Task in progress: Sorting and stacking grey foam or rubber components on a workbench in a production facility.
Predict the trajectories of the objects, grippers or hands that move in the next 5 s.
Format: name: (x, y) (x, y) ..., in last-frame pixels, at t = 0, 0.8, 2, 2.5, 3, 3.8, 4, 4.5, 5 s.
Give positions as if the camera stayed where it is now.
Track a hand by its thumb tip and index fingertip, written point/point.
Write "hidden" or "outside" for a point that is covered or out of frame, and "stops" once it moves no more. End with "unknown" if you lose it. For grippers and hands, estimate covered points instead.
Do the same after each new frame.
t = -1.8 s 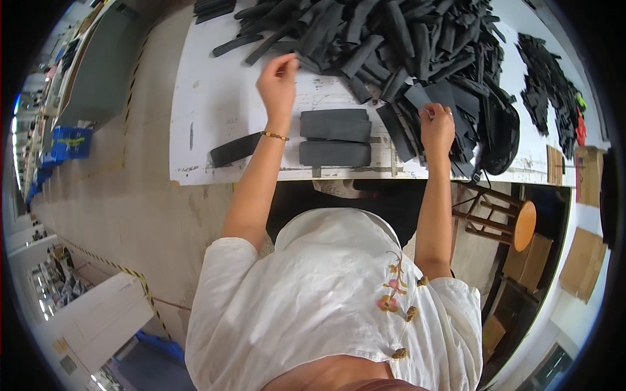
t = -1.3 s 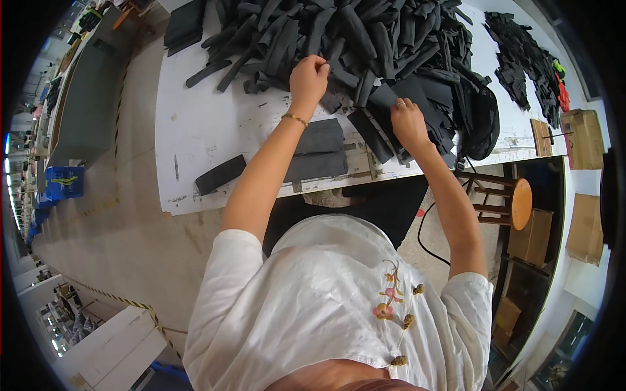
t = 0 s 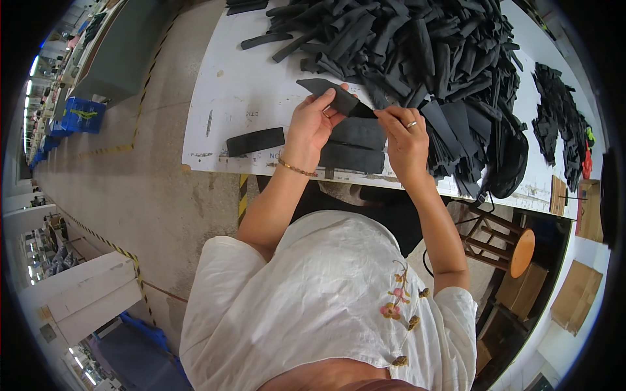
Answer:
grey fabric sleeve: (330, 95) (318, 99) (317, 103) (330, 107) (333, 101) (335, 100) (328, 106) (336, 112) (335, 113)
left hand: (331, 90)/(332, 87) (344, 94)/(358, 94) (322, 90)/(338, 83) (289, 93)/(295, 90) (290, 93)/(295, 87) (297, 93)/(302, 95) (303, 95)/(303, 100) (304, 102)/(307, 105) (319, 108)/(324, 115)
right hand: (382, 124)/(379, 111) (350, 136)/(352, 119) (356, 125)/(358, 120) (368, 129)/(368, 121) (377, 104)/(381, 107) (375, 118)/(369, 109) (369, 124)/(359, 113) (369, 123)/(367, 120) (367, 121)/(365, 118)

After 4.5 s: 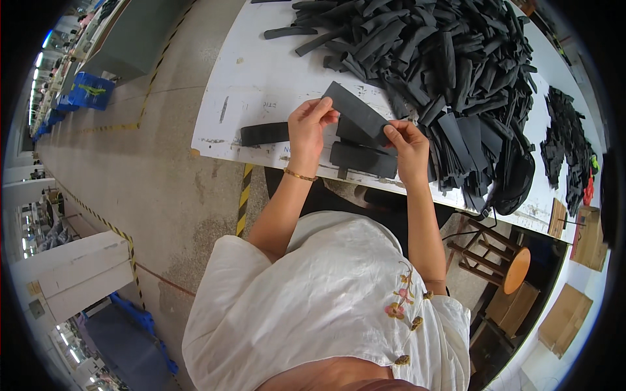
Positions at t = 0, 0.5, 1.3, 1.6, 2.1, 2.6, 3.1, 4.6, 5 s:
grey fabric sleeve: (356, 112) (354, 113) (365, 129) (373, 133) (370, 137) stops
grey fabric sleeve: (397, 102) (397, 102) (397, 102) (397, 102) (397, 102) (389, 95) (345, 79) (364, 98) (346, 97)
flat dark foam insert: hidden hidden hidden hidden (450, 129) (462, 130) (401, 122) (403, 119) hidden
left hand: (326, 99)/(329, 101) (340, 106)/(344, 113) (345, 108)/(348, 107) (353, 118)/(350, 112) (389, 89)/(378, 90) (380, 89)/(380, 90) (334, 71)/(347, 75) (368, 103)/(362, 82) (372, 95)/(383, 92)
right hand: (388, 127)/(387, 124) (386, 125)/(384, 122) (392, 127)/(390, 128) (399, 131)/(402, 129) (449, 142)/(455, 135) (456, 142)/(464, 141) (396, 140)/(408, 133) (405, 132)/(407, 113) (391, 145)/(398, 125)

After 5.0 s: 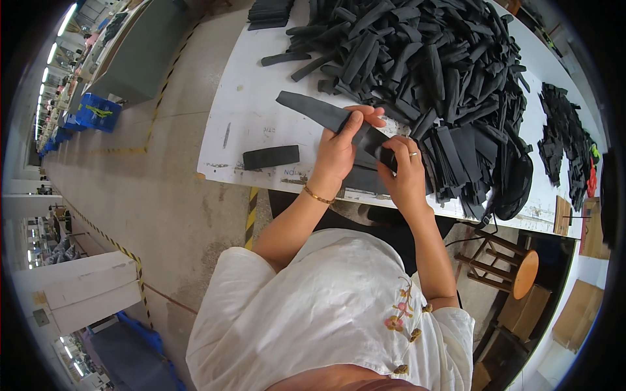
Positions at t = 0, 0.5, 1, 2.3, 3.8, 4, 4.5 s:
grey fabric sleeve: (333, 118) (328, 118) (331, 119) (347, 130) (348, 134) (358, 147) (369, 162)
left hand: (359, 114)/(370, 110) (355, 115)/(369, 111) (345, 107)/(360, 104) (312, 114)/(318, 111) (325, 117)/(328, 122) (338, 125)/(339, 129) (344, 122)/(352, 131)
right hand: (383, 160)/(387, 141) (373, 150)/(374, 144) (371, 146)/(378, 143) (383, 140)/(386, 135) (382, 145)/(378, 144) (379, 133)/(381, 124) (376, 132)/(370, 135)

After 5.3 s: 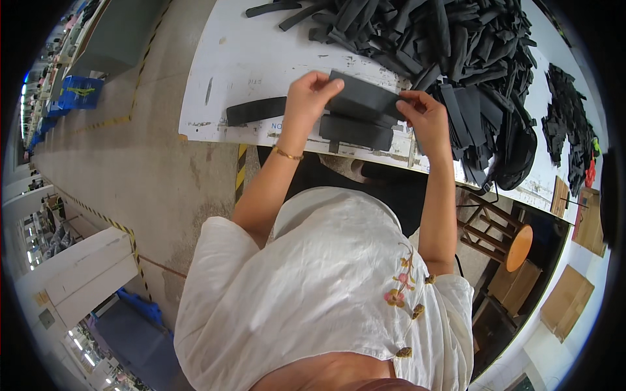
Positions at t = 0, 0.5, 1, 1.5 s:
grey fabric sleeve: (366, 98) (383, 108) stops
grey fabric sleeve: hidden hidden (379, 79) (354, 65)
left hand: (341, 83)/(333, 88) (342, 90)/(323, 82) (380, 76)/(388, 81) (360, 70)/(360, 68)
right hand: (398, 103)/(399, 96) (416, 91)/(423, 97) (429, 101)/(431, 105) (447, 110)/(450, 109)

